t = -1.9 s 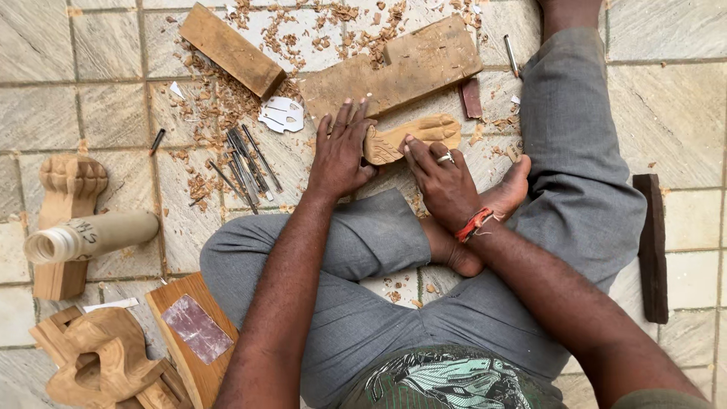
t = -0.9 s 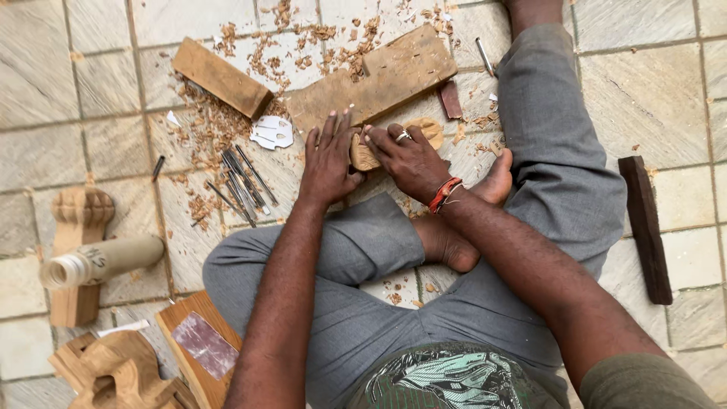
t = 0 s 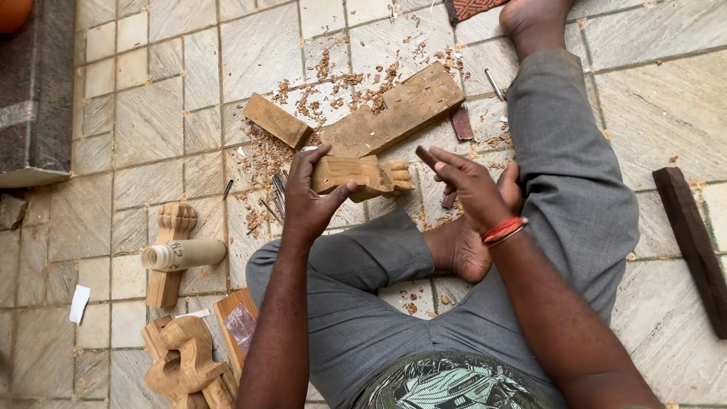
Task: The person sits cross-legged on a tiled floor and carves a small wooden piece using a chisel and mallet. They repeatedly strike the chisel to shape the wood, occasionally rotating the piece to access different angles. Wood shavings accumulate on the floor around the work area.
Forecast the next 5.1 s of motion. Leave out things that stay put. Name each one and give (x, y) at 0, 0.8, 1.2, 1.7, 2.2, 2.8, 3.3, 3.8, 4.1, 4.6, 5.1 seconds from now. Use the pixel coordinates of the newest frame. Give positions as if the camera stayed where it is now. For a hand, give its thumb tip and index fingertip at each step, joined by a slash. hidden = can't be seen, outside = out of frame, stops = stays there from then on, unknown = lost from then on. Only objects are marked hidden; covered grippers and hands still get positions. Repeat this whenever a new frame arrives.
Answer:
carved wooden paw-shaped leg: (361, 176) (352, 159) (351, 153) (358, 161) (349, 147) (355, 158) (354, 160) (353, 159) (355, 161) (363, 176) (356, 173)
small maroon sandpaper piece: (427, 157) hidden hidden hidden hidden hidden hidden hidden hidden (385, 172) hidden
left hand: (356, 185)/(329, 147) (346, 153)/(338, 129) (353, 154)/(345, 131) (347, 145)/(341, 124) (354, 145)/(348, 126) (348, 147)/(345, 131) (341, 141)/(337, 125) (335, 159)/(330, 142) (337, 150)/(336, 135) (336, 119)/(343, 107) (314, 119)/(331, 113)
right hand: (436, 169)/(430, 153) (373, 189)/(366, 155) (373, 182)/(366, 152) (378, 180)/(369, 146) (373, 181)/(369, 149) (379, 178)/(373, 148) (382, 183)/(372, 149) (383, 179)/(370, 152) (391, 180)/(376, 153) (390, 192)/(384, 162) (380, 191)/(363, 160)

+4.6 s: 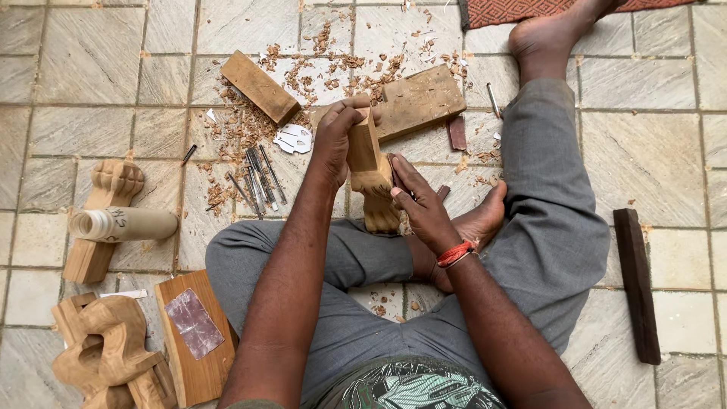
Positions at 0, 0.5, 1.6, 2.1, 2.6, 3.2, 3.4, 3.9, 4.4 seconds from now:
carved wooden paw-shaped leg: (371, 173) (364, 168) (371, 170) (355, 177) (374, 191) (370, 164) (359, 158) (366, 158) (360, 167)
left hand: (357, 110)/(364, 99) (332, 105)/(349, 103) (345, 118)/(358, 112) (329, 130)/(338, 139) (352, 157)/(355, 165) (345, 141)/(348, 144) (342, 141)/(345, 144) (344, 146)/(348, 146) (338, 145)/(344, 143)
right hand: (396, 194)/(394, 162) (390, 191)/(379, 156) (390, 184)/(379, 157) (384, 192)/(379, 164) (386, 220)/(379, 182) (377, 189)/(368, 158) (372, 185)/(363, 152) (377, 189)/(365, 155) (378, 181)/(365, 149)

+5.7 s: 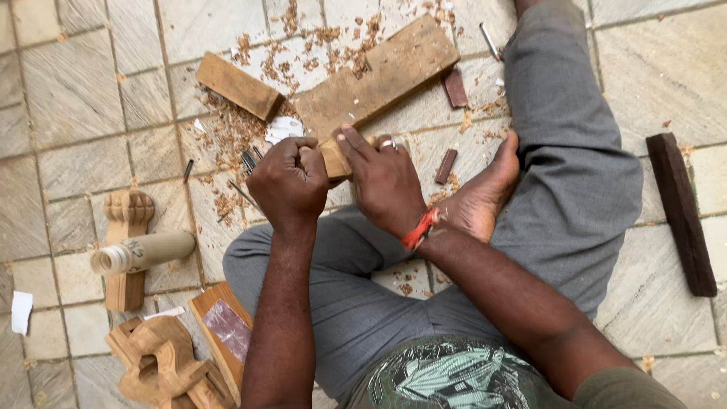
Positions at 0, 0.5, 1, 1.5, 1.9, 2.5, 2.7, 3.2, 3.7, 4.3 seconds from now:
carved wooden paw-shaped leg: (336, 158) (347, 156) (339, 153) (337, 167) (348, 175) (408, 124) (416, 127) (422, 117) (418, 122) (423, 115)
small maroon sandpaper piece: hidden (351, 164) (344, 146) (346, 140) (398, 133) (458, 126) (446, 136) (421, 128) (418, 137) (408, 115)
left hand: (304, 149)/(312, 145) (303, 149)/(311, 146) (292, 153)/(302, 147) (294, 159)/(304, 152) (315, 184)/(314, 173) (397, 173)/(374, 154) (414, 183)/(388, 175) (419, 167)/(408, 166) (437, 174)/(401, 156) (447, 183)/(407, 162)
right hand: (368, 184)/(348, 151) (371, 184)/(349, 154) (371, 172)/(349, 146) (365, 169)/(342, 143) (384, 146)/(372, 120) (463, 120)/(459, 112) (447, 126)/(447, 119) (421, 134)/(427, 122) (416, 138)/(424, 120) (408, 128)/(412, 123)

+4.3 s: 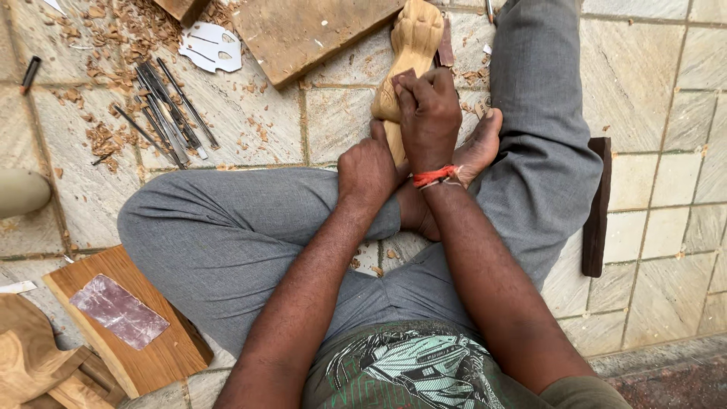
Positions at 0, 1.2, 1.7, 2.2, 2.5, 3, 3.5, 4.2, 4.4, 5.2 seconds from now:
small maroon sandpaper piece: (404, 81) (404, 78) (409, 84) (412, 101) (406, 79) (416, 99) (414, 93) (410, 74) (415, 92) (414, 99)
right hand: (400, 98)/(407, 93) (402, 94)/(405, 86) (402, 92)/(408, 86) (403, 92)/(408, 84) (401, 95)/(405, 86) (408, 95)/(411, 85) (407, 92)/(412, 87) (402, 76)/(408, 72) (410, 101)/(413, 93) (412, 108)/(413, 101)

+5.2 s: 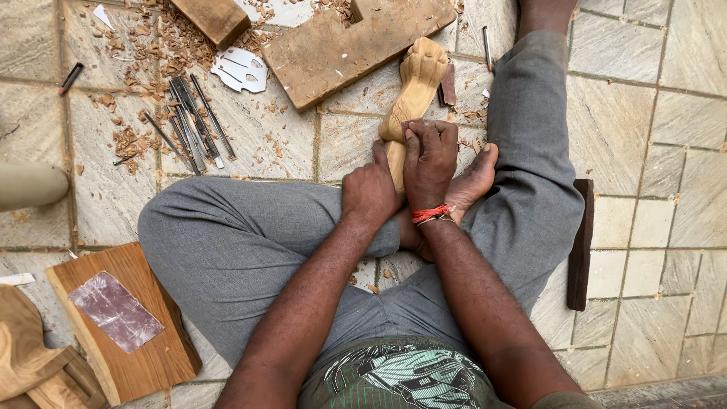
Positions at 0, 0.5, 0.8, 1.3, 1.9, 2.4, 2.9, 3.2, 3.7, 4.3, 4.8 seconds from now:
small maroon sandpaper piece: (411, 126) (410, 122) (405, 123) (407, 116) (394, 95) (400, 96) (394, 107) hidden hidden hidden (407, 110)
left hand: (401, 188)/(371, 143) (388, 182)/(370, 141) (389, 181)/(368, 138) (404, 187)/(368, 141) (414, 183)/(367, 139) (419, 180)/(370, 139) (410, 178)/(370, 136) (408, 177)/(369, 139) (407, 170)/(371, 138) (415, 181)/(370, 141) (395, 182)/(373, 137)
right hand: (409, 134)/(411, 128) (402, 114)/(406, 112) (400, 112)/(404, 111) (402, 120)/(405, 117) (392, 105)/(398, 106) (400, 118)/(403, 110) (391, 127)/(390, 107) (385, 136)/(391, 106) (390, 149)/(388, 111) (424, 129)/(423, 105) (386, 146)/(405, 115)

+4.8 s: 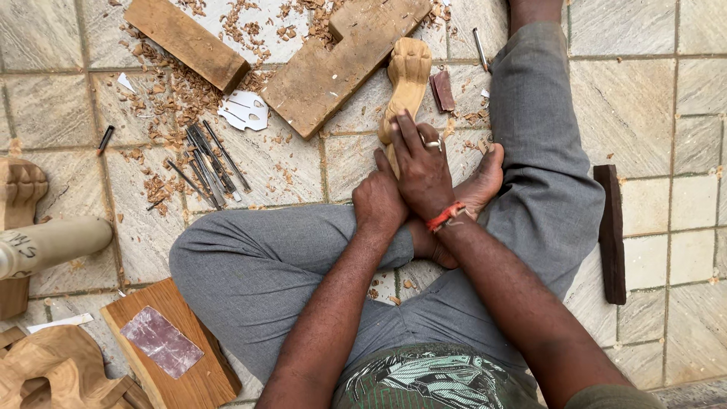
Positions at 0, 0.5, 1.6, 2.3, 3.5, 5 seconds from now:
carved wooden paw-shaped leg: (401, 105) (404, 112) stops
left hand: (401, 189)/(373, 149) (409, 188)/(371, 149) (418, 185)/(369, 150) (397, 199)/(371, 151) (390, 194)/(366, 146) (377, 188)/(363, 146)
right hand: (383, 155)/(396, 123) (398, 145)/(393, 115) (408, 141)/(396, 115) (430, 143)/(420, 116) (430, 159)/(418, 122) (420, 138)/(408, 110)

